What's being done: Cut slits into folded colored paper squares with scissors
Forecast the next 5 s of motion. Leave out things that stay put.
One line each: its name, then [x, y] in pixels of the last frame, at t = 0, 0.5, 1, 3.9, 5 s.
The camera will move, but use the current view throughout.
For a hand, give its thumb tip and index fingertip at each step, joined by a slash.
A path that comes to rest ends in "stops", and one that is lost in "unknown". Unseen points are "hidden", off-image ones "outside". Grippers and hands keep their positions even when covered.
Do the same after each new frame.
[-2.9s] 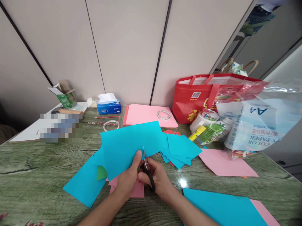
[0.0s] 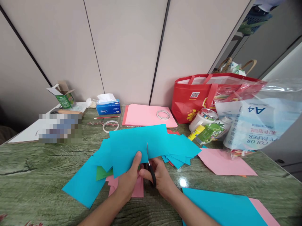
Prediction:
black-handled scissors: [150, 166] [150, 166] [150, 166] [152, 163] [185, 151]
blue paper sheet: [134, 148] [134, 147] hidden hidden [111, 154]
right hand: [140, 174]/[139, 162] [142, 173]/[143, 166] [141, 172]/[141, 163] [141, 165]/[146, 156] [180, 145]/[189, 141]

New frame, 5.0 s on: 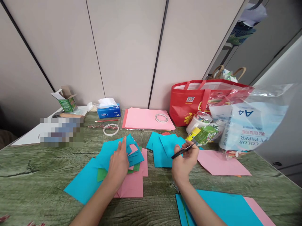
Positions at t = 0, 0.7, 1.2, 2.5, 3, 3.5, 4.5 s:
black-handled scissors: [182, 151] [164, 151] [164, 151] [165, 152] [162, 153] [173, 150] [174, 150]
blue paper sheet: [112, 154] [105, 157] stops
creased blue paper sheet: hidden [143, 152] [139, 153] [142, 164] [134, 168] [142, 144] [132, 135]
left hand: [123, 155]/[126, 137] [130, 150]/[130, 140] [129, 146]/[127, 138] [127, 148]/[125, 148] [132, 145]/[126, 139] [143, 153]/[144, 152] [128, 141]/[128, 140]
right hand: [177, 146]/[185, 142] [156, 148]/[157, 142] [157, 148]/[157, 143] [156, 151]/[156, 148] [153, 152]/[154, 145] [161, 147]/[167, 145] [165, 145]/[167, 142]

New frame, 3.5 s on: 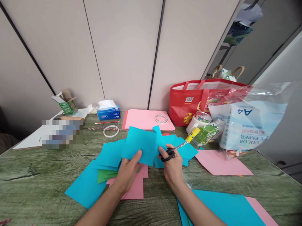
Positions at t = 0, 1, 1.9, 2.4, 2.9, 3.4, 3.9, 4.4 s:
black-handled scissors: [173, 151] [174, 150] [145, 170] stops
creased blue paper sheet: [142, 146] [132, 136] [129, 140] [131, 142] stops
left hand: [143, 154]/[144, 153] [127, 143]/[127, 141] [135, 148]/[139, 156] [137, 151]/[138, 153] [136, 152]/[137, 151] [136, 152]/[139, 154] [136, 152]/[139, 156] [136, 152]/[139, 157]
right hand: [161, 148]/[167, 146] [165, 146]/[167, 142] [139, 179]/[135, 172] [139, 178]/[136, 171] [139, 180]/[138, 173] [140, 182]/[136, 171] [139, 187]/[137, 171] [140, 189]/[137, 171]

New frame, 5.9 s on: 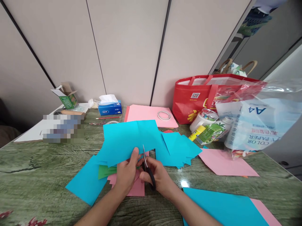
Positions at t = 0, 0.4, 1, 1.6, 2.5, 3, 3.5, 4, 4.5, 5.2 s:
black-handled scissors: [147, 168] [147, 166] [148, 167] [148, 166] [148, 165] [150, 165] [149, 164] stops
creased blue paper sheet: [131, 139] [130, 139] [133, 142] [133, 142] [133, 141] [135, 143] [136, 143] [137, 143] stops
left hand: [137, 150]/[140, 152] [138, 150]/[140, 152] [139, 152]/[139, 149] [139, 152]/[139, 149] [139, 152]/[140, 153] [143, 152]/[141, 151] [141, 153]/[141, 153] [143, 154]/[142, 156] [145, 155]/[143, 167] [146, 155]/[142, 169]
right hand: [142, 177]/[140, 169] [140, 175]/[140, 168] [141, 176]/[142, 162] [142, 175]/[142, 163] [141, 176]/[144, 165] [141, 174]/[146, 162] [142, 173]/[146, 166] [140, 172]/[145, 165] [141, 171]/[146, 165] [142, 170]/[147, 168]

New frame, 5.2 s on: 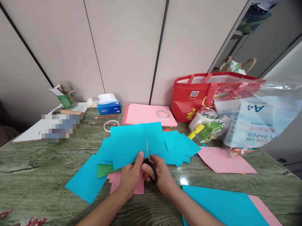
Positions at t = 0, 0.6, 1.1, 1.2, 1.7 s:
black-handled scissors: [150, 161] [168, 154] [167, 152] [166, 156] [166, 157]
creased blue paper sheet: [137, 143] [119, 131] [149, 174] [143, 160] [144, 150]
left hand: [145, 154]/[141, 168] [125, 143]/[114, 160] [139, 160]/[125, 165] [132, 141]/[135, 152] [153, 165]/[148, 155]
right hand: [141, 168]/[146, 166] [160, 151]/[159, 150] [161, 146]/[150, 146] [156, 152]/[151, 144] [159, 146]/[159, 144]

